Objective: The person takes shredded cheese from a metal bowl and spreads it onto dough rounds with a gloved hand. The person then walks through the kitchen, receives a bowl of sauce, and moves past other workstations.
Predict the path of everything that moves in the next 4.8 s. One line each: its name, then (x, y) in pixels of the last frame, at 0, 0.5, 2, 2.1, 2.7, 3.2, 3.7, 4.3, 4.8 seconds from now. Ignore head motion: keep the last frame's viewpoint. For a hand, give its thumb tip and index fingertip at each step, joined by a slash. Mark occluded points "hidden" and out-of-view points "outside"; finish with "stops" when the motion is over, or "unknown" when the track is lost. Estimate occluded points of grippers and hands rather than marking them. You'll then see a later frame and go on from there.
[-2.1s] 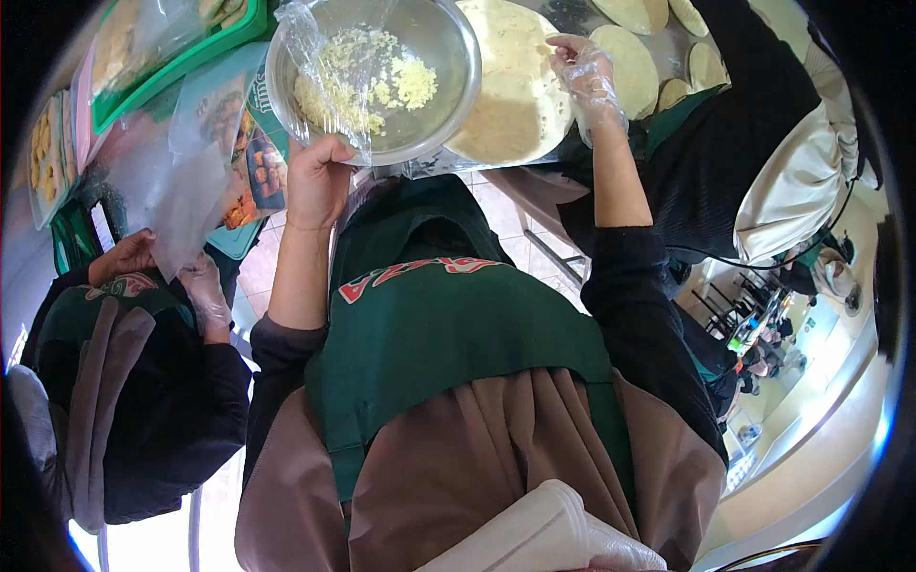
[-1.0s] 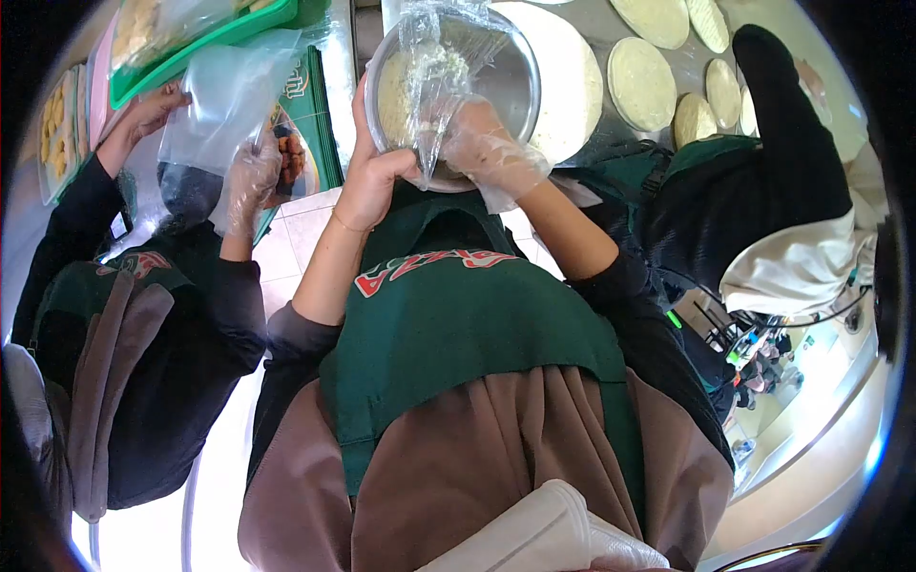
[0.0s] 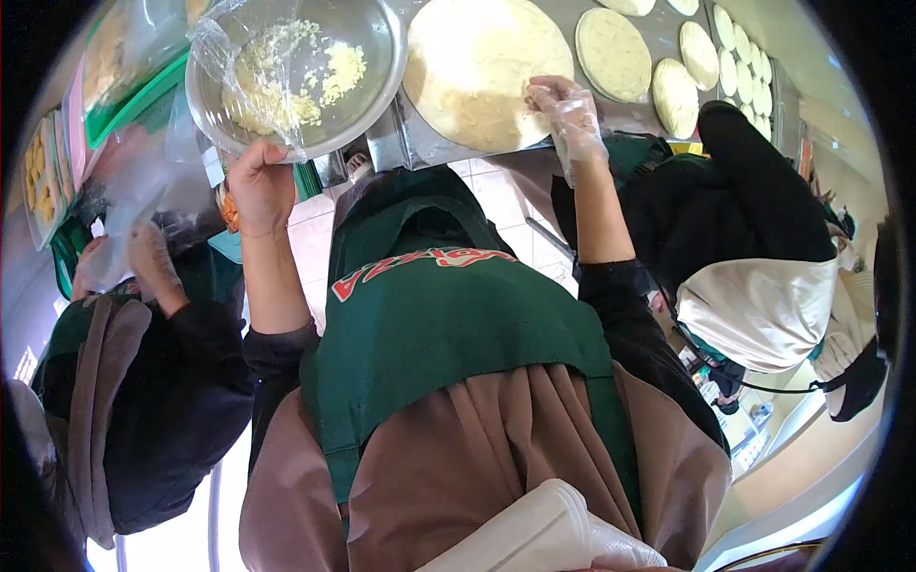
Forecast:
metal bowl of shredded cheese: (296, 69) (294, 73) (286, 86) (287, 85) (288, 87) (284, 92) (285, 91) (287, 82) (292, 86)
clear plastic wrap: (243, 69) (243, 79) (236, 104) (237, 103) (237, 106) (231, 113) (233, 112) (231, 101) (236, 94)
left hand: (269, 142)/(268, 134) (268, 153)/(268, 140) (274, 171)/(261, 138) (276, 174)/(263, 136) (276, 175)/(258, 132) (277, 183)/(258, 139) (279, 178)/(261, 141) (274, 172)/(258, 131) (275, 163)/(273, 160)
right hand: (533, 92)/(532, 84) (537, 38)/(540, 31) outside outside (492, 11)/(486, 7) (483, 5)/outside outside (592, 17)/(585, 7) (566, 96)/(559, 88)

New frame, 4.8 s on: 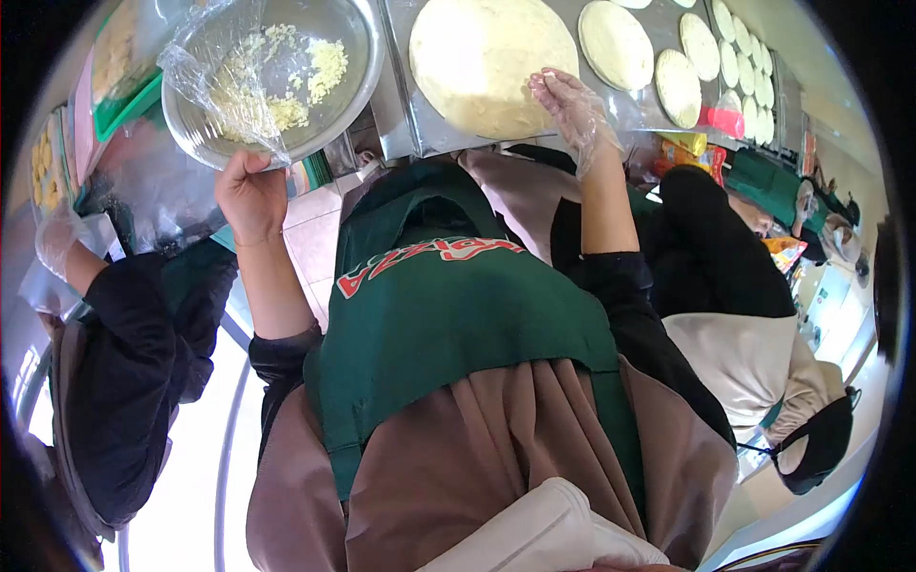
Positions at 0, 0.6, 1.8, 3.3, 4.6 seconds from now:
clear plastic wrap: (223, 86) (223, 78) (228, 65) stops
left hand: (259, 151)/(257, 146) (248, 152)/(253, 148) (251, 150)/(255, 140) (251, 150)/(255, 116) (252, 151)/(252, 127)
right hand: (552, 80)/(545, 74) (507, 107)/(501, 103) (548, 49)/(551, 42) (537, 57)/(537, 51) (537, 2)/outside

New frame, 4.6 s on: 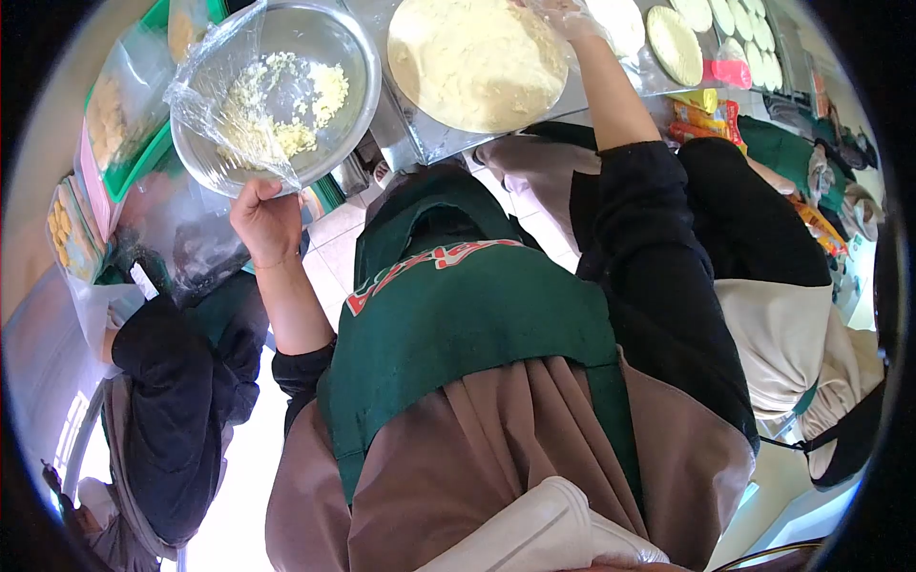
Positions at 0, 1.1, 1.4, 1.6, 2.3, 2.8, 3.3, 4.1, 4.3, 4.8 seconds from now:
metal bowl of shredded cheese: (275, 97) (278, 90) (288, 89) (288, 90) (311, 76) (296, 37) (236, 46) (224, 63) (217, 65) (216, 75)
clear plastic wrap: (229, 103) (232, 94) (248, 88) (250, 85) (285, 61) (269, 33) (197, 62) (189, 78) (183, 80) (183, 92)
left hand: (266, 182)/(262, 160) (261, 171)/(258, 164) (269, 171)/(257, 133) (269, 168)/(250, 120) (285, 146)/(251, 90) (284, 101)/(248, 64) (231, 115)/(219, 92) (218, 134)/(218, 119) (212, 129)/(211, 113) (214, 140)/(211, 119)
right hand: outside (537, 70)/(536, 65) (441, 33)/(436, 29) (334, 86)/(320, 62) (316, 102)/(316, 94) (331, 30)/(333, 29) outside outside outside outside

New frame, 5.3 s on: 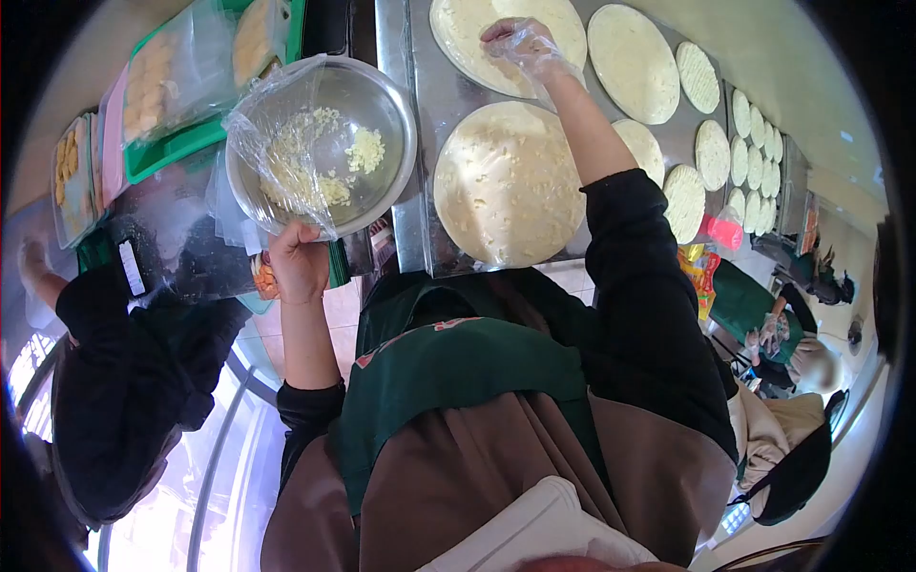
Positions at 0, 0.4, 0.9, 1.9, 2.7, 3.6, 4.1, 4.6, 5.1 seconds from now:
metal bowl of shredded cheese: (321, 149) (318, 151) (320, 151) (325, 143) (321, 148) (317, 145) (334, 136) (353, 126) (369, 123)
clear plastic wrap: (279, 149) (276, 152) (278, 148) (281, 139) (275, 140) (270, 136) (288, 125) (309, 113) (323, 114)
left hand: (308, 232)/(294, 189) (306, 233)/(293, 194) (309, 234)/(300, 202) (308, 226)/(310, 209) (308, 230)/(309, 198) (304, 231)/(305, 195) unknown
right hand: (490, 50)/(487, 40) (547, 4)/outside (550, 1)/outside outside outside (545, 5)/(542, 2) (648, 59)/(651, 64) (654, 67)/(656, 70) (685, 47)/(680, 47)

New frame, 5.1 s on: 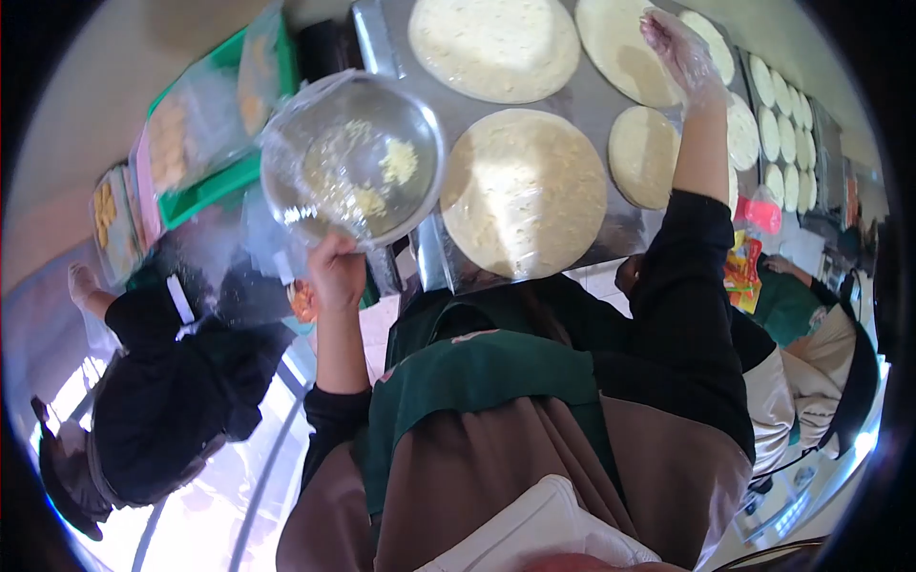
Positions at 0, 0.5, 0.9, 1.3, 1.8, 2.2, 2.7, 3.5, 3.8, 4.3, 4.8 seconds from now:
metal bowl of shredded cheese: (353, 162) (359, 199) (372, 251) (368, 248) (365, 238) (364, 210) (376, 192) (338, 220) (368, 202) (385, 158) (378, 156)
clear plastic wrap: (311, 160) (324, 196) (339, 238) (333, 237) (326, 230) (325, 203) (336, 181) (299, 210) (328, 190) (340, 145) (333, 142)
left hand: (342, 242)/(337, 223) (347, 274)/(337, 236) (358, 319)/(345, 269) (357, 322)/(329, 267) (357, 309)/(343, 268) (361, 289)/(332, 237) (364, 266)/(362, 225) (329, 288)/(329, 250) (352, 269)/(358, 230) (364, 231)/(370, 190) (355, 243)/(362, 205)
right hand: (665, 14)/(659, 15) (385, 198)/(365, 171) (383, 274)/(368, 262) (383, 276)/(368, 265) (371, 242)/(362, 236) (381, 236)/(374, 219) (392, 212)/(382, 198) (360, 247)/(353, 236) (391, 230)/(386, 217) (544, 86)/(538, 76) (672, 11)/(672, 13)

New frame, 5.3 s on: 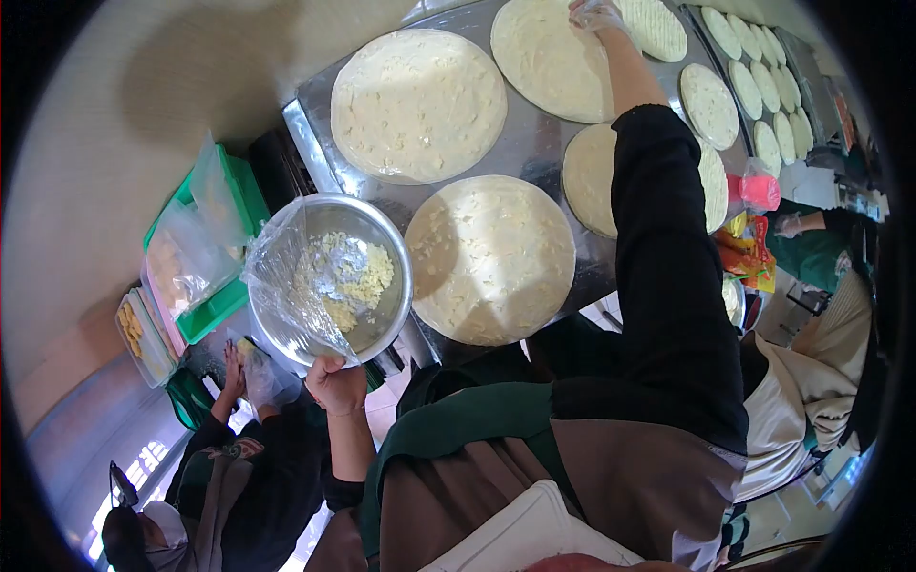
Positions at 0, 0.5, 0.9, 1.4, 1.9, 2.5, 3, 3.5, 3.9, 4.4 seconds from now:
metal bowl of shredded cheese: (329, 280) (330, 288) (331, 297) (328, 312) (322, 324) (326, 320) (374, 368) (447, 455) (458, 488) (480, 507)
clear plastic wrap: (289, 279) (287, 286) (289, 298) (285, 314) (283, 327) (289, 326) (340, 360) (431, 455) (446, 490) (489, 543)
left hand: (329, 365)/(328, 327) (332, 371)/(331, 328) (333, 378)/(334, 355) (331, 388)/(332, 375) (328, 397)/(327, 374) (328, 391)/(329, 385) (357, 419)/(341, 386) (394, 466)/(411, 433) (409, 488)/(422, 481) (442, 512)/(458, 504)
right hand: (571, 9)/(573, 7) (571, 25)/(569, 21) (560, 36)/(553, 31) (550, 49)/(544, 43) (548, 59)/(547, 53) (553, 62)/(554, 54) (427, 374)/(410, 349) (475, 449)/(436, 450) (478, 488)/(475, 485) (521, 548)/(517, 550)

